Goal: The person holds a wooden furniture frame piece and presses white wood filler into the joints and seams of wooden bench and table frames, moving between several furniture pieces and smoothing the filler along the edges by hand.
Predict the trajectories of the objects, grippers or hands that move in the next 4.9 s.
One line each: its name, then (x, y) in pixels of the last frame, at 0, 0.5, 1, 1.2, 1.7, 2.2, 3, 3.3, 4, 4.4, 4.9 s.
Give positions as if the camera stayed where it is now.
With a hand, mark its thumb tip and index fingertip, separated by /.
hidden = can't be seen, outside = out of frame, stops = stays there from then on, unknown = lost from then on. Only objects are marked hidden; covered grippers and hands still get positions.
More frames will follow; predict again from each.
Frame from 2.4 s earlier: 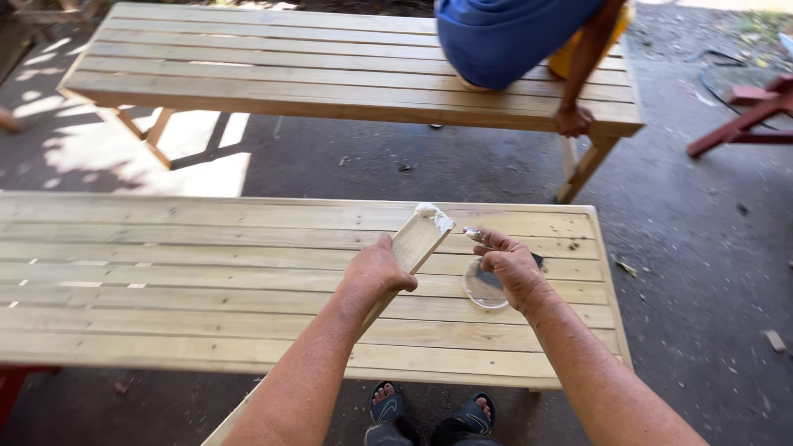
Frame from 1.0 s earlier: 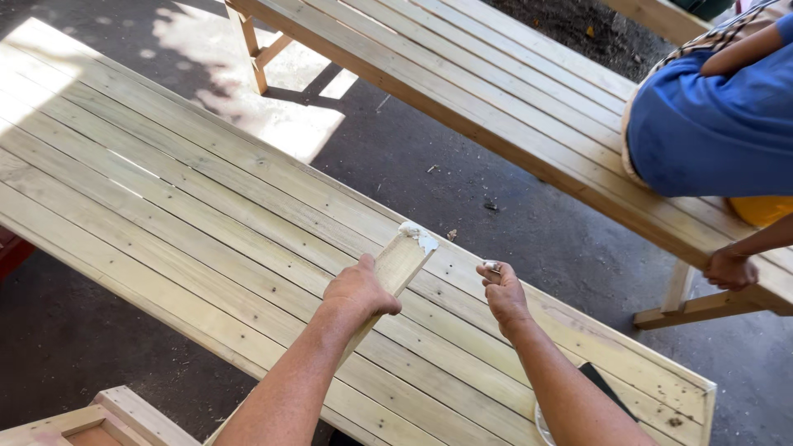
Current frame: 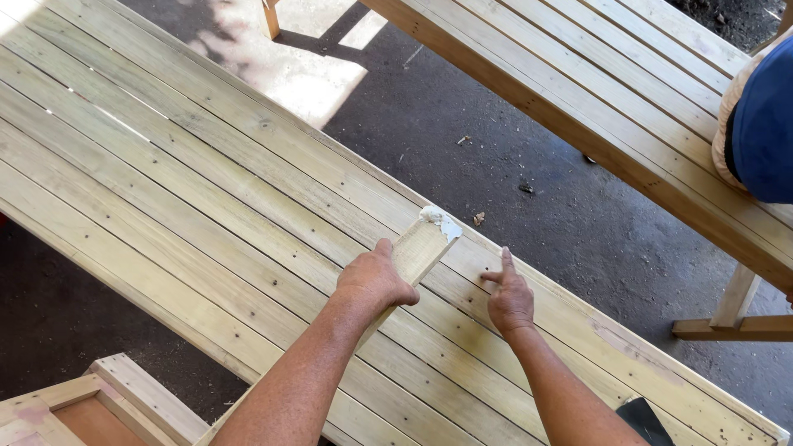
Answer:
pale wooden plank with white filler on its tip: (415, 254) (409, 254) (415, 256) (416, 255) (402, 257) (367, 270) (157, 290) outside outside outside outside
left hand: (406, 303)/(385, 259) (404, 305)/(379, 258) (409, 306)/(385, 262) (410, 306)/(385, 261) (400, 306)/(373, 260) (371, 319)/(338, 278) (171, 350)/(133, 309) outside outside outside outside
right hand: (500, 286)/(501, 244) (503, 293)/(488, 261) (502, 290)/(482, 265) (507, 281)/(496, 261) (501, 312)/(489, 267) (487, 305)/(488, 256) (267, 272)/(267, 208) (105, 250)/(94, 177) outside outside outside

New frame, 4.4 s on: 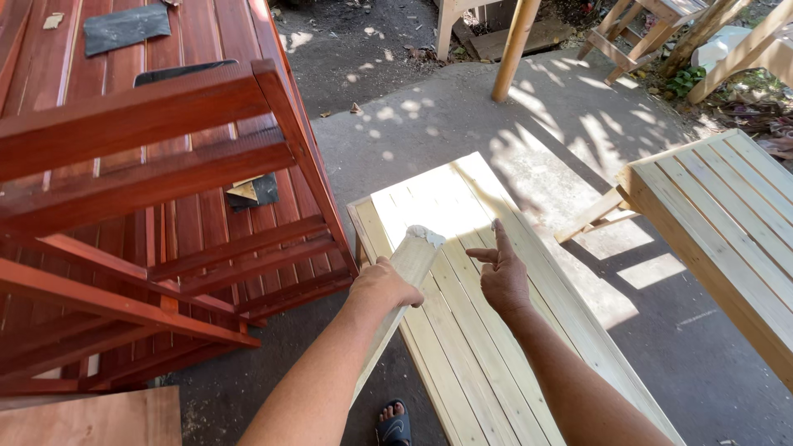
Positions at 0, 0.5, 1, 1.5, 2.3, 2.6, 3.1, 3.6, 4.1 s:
pale wooden plank with white filler on its tip: (410, 263) (408, 214) (390, 187) (400, 162) (432, 127) (422, 119) (418, 130) stops
left hand: (415, 308)/(377, 270) (411, 251)/(377, 220) (395, 225)/(364, 195) (408, 187)/(374, 170) (443, 149)/(411, 136) (430, 136)/(406, 133) (425, 144)/(403, 140) stops
right hand: (492, 265)/(501, 220) (481, 214)/(489, 173) (464, 192)/(471, 154) (494, 164)/(495, 130) (487, 150)/(473, 130) (469, 149)/(458, 130) (453, 155)/(444, 143) (450, 155)/(444, 142) (451, 158)/(441, 150)

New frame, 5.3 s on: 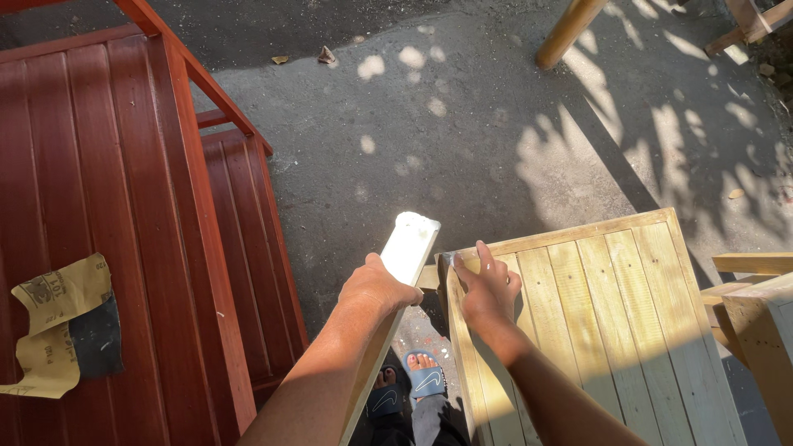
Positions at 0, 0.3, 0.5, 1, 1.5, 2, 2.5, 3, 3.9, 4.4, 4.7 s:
pale wooden plank with white filler on its tip: (404, 255) (404, 256) (400, 254) (397, 242) (394, 223) (404, 217) (402, 206) (398, 186) (388, 175) (391, 169) (396, 171)
left hand: (416, 303)/(378, 269) (413, 303)/(375, 267) (410, 301)/(373, 266) (407, 288)/(372, 254) (402, 265)/(368, 236) (414, 261)/(379, 231) (414, 245)/(379, 220) (409, 220)/(374, 200) (402, 206)/(367, 191) (405, 199)/(371, 185) (409, 201)/(374, 188)
right hand: (479, 290)/(453, 258) (463, 300)/(445, 267) (463, 299)/(453, 262) (461, 297)/(452, 256) (462, 295)/(456, 251) (462, 306)/(450, 262) (466, 256)/(443, 239) (462, 247)/(438, 239) (448, 232)/(436, 241) (466, 235)/(431, 233) (457, 237)/(436, 243)

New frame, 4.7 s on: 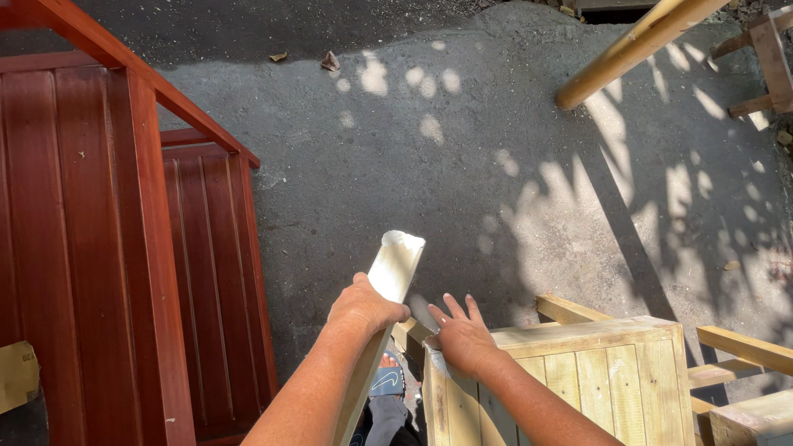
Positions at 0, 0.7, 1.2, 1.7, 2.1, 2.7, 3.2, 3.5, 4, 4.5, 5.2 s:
pale wooden plank with white filler on its tip: (392, 274) (385, 276) (380, 277) (393, 281) (397, 273) (400, 268) (404, 261) (407, 263) (400, 267) (406, 277) (394, 276)
left hand: (402, 320)/(364, 285) (395, 321)/(357, 289) (393, 321)/(355, 288) (405, 327)/(365, 293) (408, 319)/(369, 285) (408, 313)/(373, 278) (410, 306)/(377, 271) (409, 310)/(378, 274) (405, 313)/(371, 278) (414, 324)/(378, 287) (403, 322)/(366, 286)
right hand: (451, 349)/(427, 347) (452, 344)/(424, 346) (460, 341)/(432, 344) (474, 347)/(427, 348) (474, 350)/(438, 341) (464, 341)/(439, 345) (467, 320)/(437, 309) (464, 273)/(430, 239) (479, 315)/(458, 312) (464, 353)/(448, 346) (460, 346)/(460, 346)

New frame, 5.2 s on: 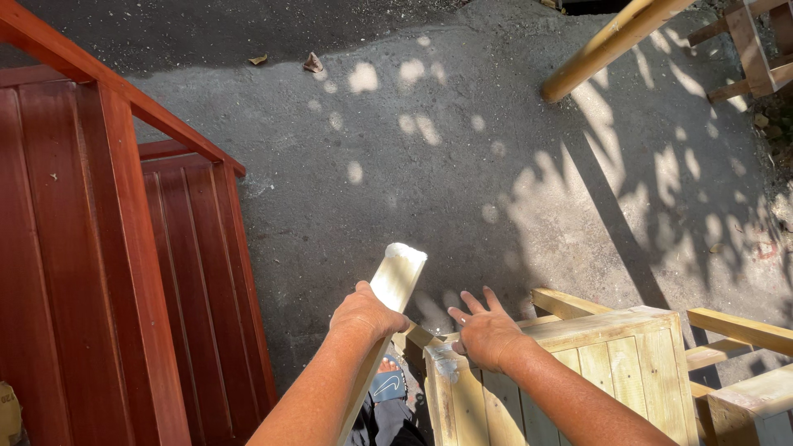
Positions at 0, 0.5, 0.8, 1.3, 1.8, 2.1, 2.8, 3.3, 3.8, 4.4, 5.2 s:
right hand: (464, 351)/(464, 351) (471, 351)/(433, 351) (467, 350)/(435, 357) (472, 345)/(471, 344) (465, 343)/(450, 350) (481, 298)/(438, 264) (485, 315)/(457, 312) (476, 358)/(445, 354) (474, 343)/(466, 346) (471, 353)/(437, 353) (462, 350)/(436, 350)

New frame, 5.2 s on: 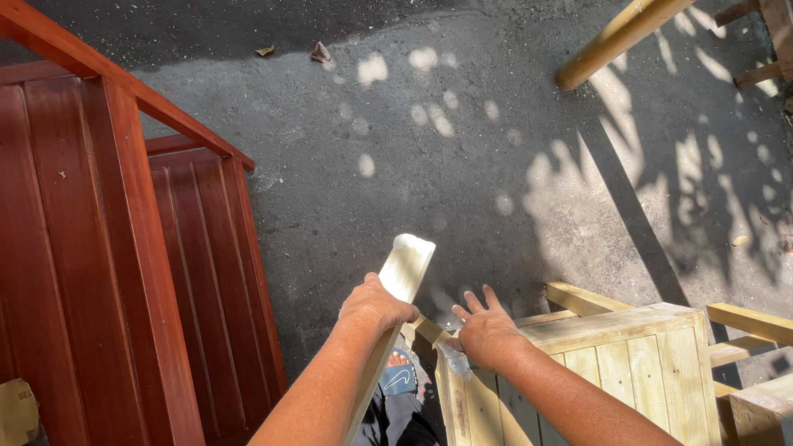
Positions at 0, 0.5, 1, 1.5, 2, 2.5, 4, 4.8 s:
pale wooden plank with white filler on its tip: (400, 275) (401, 280) (394, 283) (386, 282) (369, 292) (373, 298) (386, 334) (368, 344)
left hand: (413, 322)/(377, 289) (416, 328)/(377, 294) (405, 330)/(369, 296) (401, 328)/(362, 294) (385, 336)/(345, 306) (387, 345)/(349, 312) (399, 389)/(356, 346) (384, 399)/(342, 360)
right hand: (477, 349)/(449, 349) (484, 351)/(449, 355) (514, 358)/(495, 347) (491, 360)/(441, 350) (432, 329)/(436, 316) (441, 329)/(435, 318) (480, 313)/(441, 283) (470, 377)/(450, 372)

